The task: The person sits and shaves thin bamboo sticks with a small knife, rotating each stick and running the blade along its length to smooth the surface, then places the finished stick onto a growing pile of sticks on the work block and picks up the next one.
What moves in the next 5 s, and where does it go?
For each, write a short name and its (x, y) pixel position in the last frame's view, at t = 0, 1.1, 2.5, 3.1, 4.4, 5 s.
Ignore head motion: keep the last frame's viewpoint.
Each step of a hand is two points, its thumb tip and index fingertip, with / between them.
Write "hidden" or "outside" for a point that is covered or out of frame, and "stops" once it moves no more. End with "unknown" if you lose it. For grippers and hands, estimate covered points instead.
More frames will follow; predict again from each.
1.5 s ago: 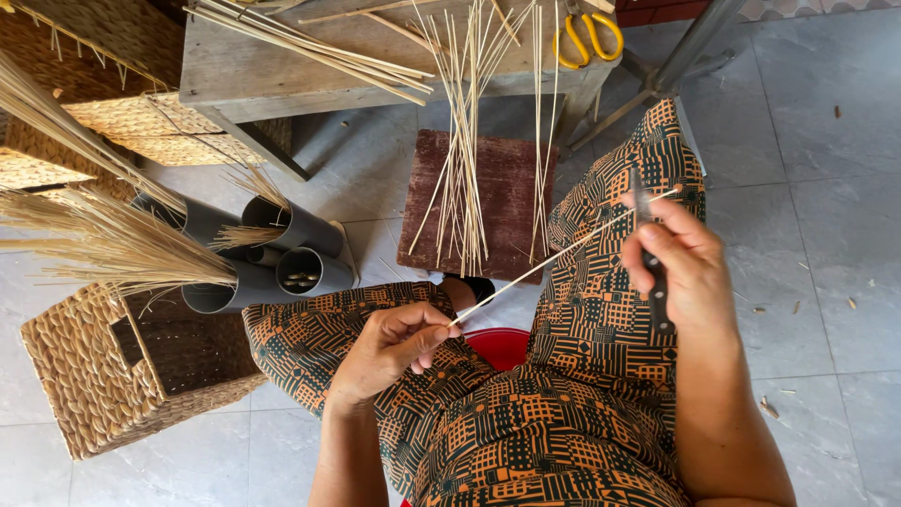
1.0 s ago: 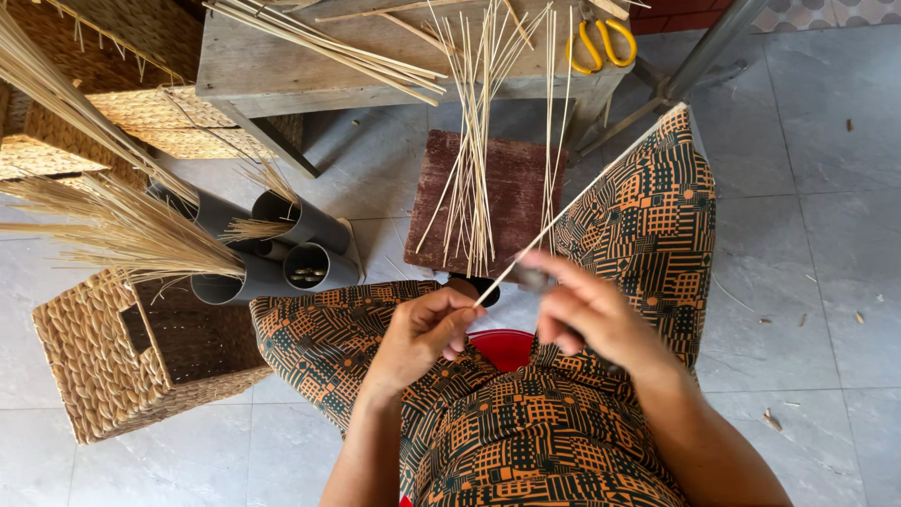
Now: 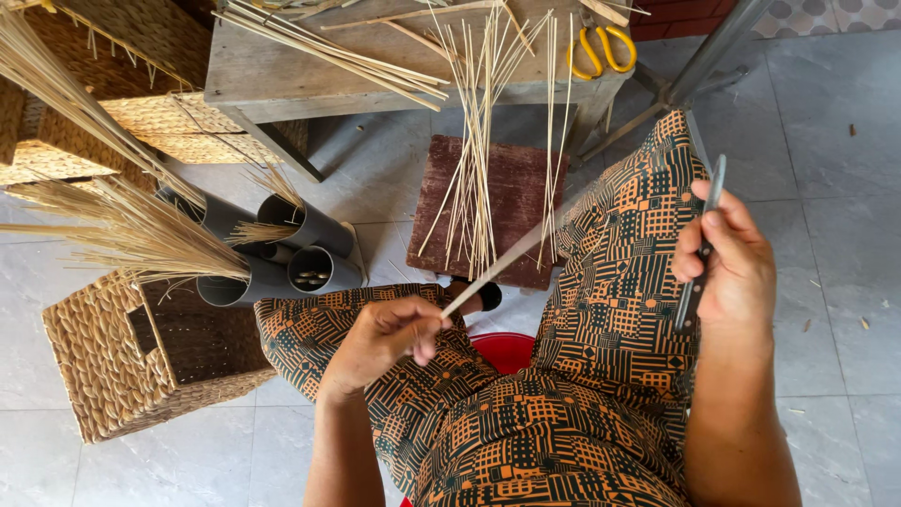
thin bamboo stick: (496, 269) (490, 261) (491, 304) (490, 295) (485, 297) (486, 302)
small black-handled knife: (701, 245) (562, 296) (635, 266) (535, 305) (536, 303) (612, 274)
left hand: (435, 322)/(446, 324) (512, 306)/(527, 297) (469, 316)/(475, 313) (475, 309)/(481, 312) (467, 311)/(472, 313) (465, 315)/(469, 319)
right hand: (709, 215)/(698, 187) (555, 275)/(538, 239) (634, 244)/(613, 213) (519, 303)/(496, 269) (522, 302)/(499, 272) (607, 252)/(584, 224)

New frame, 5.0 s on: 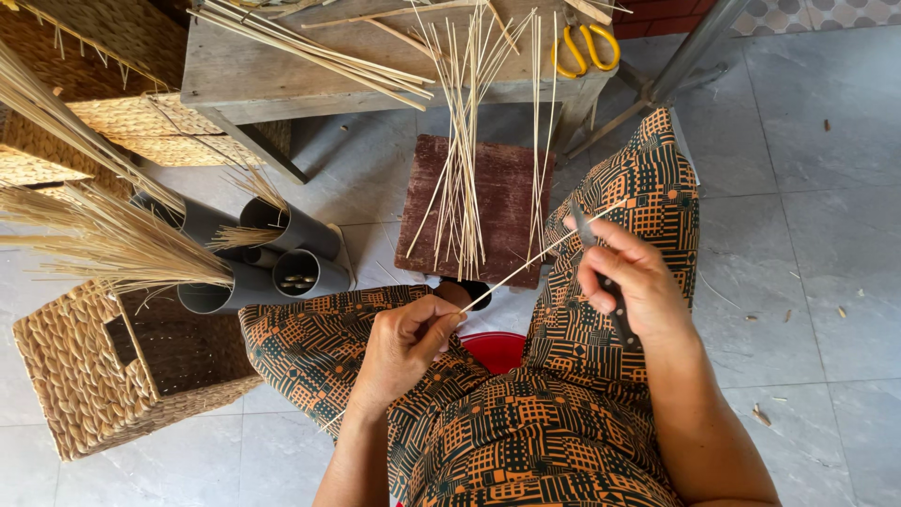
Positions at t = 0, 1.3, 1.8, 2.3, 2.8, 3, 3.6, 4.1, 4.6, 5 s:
thin bamboo stick: (476, 303) (444, 305) (440, 294) (482, 294) (475, 298) (458, 296) (483, 303) (461, 294) (481, 283) (483, 296)
small black-handled knife: (601, 272) (618, 251) (672, 246) (540, 292) (656, 253) (644, 264) (588, 276) (627, 279) (540, 299) (528, 300)
left hand: (455, 317)/(459, 320) (436, 313)/(436, 311) (434, 302)/(440, 303) (464, 313)/(467, 315) (453, 314)/(457, 316) (449, 305)/(458, 307) (467, 316)/(469, 318) (457, 303)/(463, 299) (469, 299)/(466, 286) (471, 310)/(478, 310)
right hand: (595, 250)/(572, 223) (608, 247)/(599, 194) (674, 226)/(698, 163) (531, 282)/(509, 258) (660, 219)/(647, 186) (641, 242)/(625, 200) (578, 257)/(554, 234) (617, 253)/(595, 220) (525, 284)/(506, 256) (516, 290)/(495, 266)

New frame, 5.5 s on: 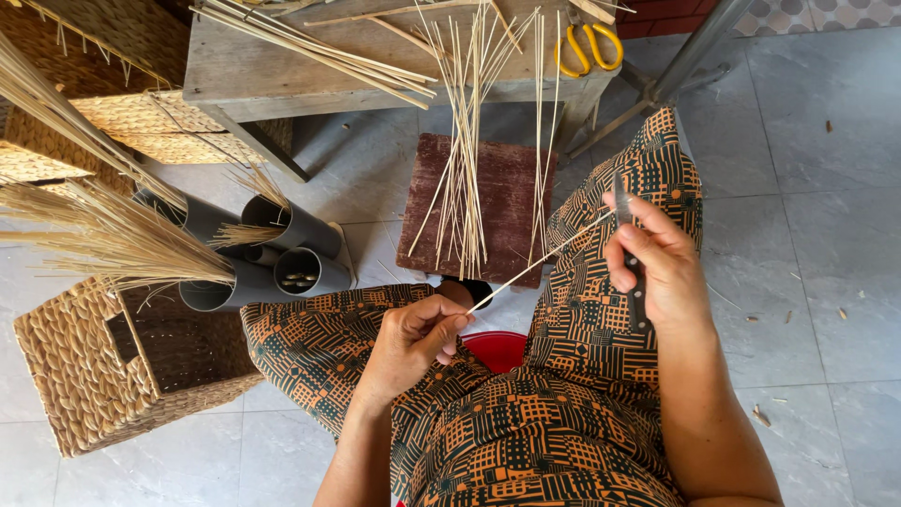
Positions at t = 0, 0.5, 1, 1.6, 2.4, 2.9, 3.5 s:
thin bamboo stick: (474, 307) (483, 295) (476, 304) (485, 291) (487, 297) (470, 298) (489, 295)
small black-handled knife: (629, 253) (528, 306) (619, 262) (539, 299) (556, 292) (664, 247) (537, 303)
left hand: (460, 319)/(467, 321) (471, 311)/(474, 313) (462, 315)/(464, 317) (481, 314)/(475, 292) (471, 311)/(480, 317) (458, 308)/(467, 313) (476, 309)/(483, 315)
right hand: (625, 229)/(610, 199) (516, 303)/(493, 272) (617, 239)/(598, 209) (527, 289)/(505, 260) (545, 273)/(517, 253) (666, 220)/(652, 187) (524, 290)/(497, 271)

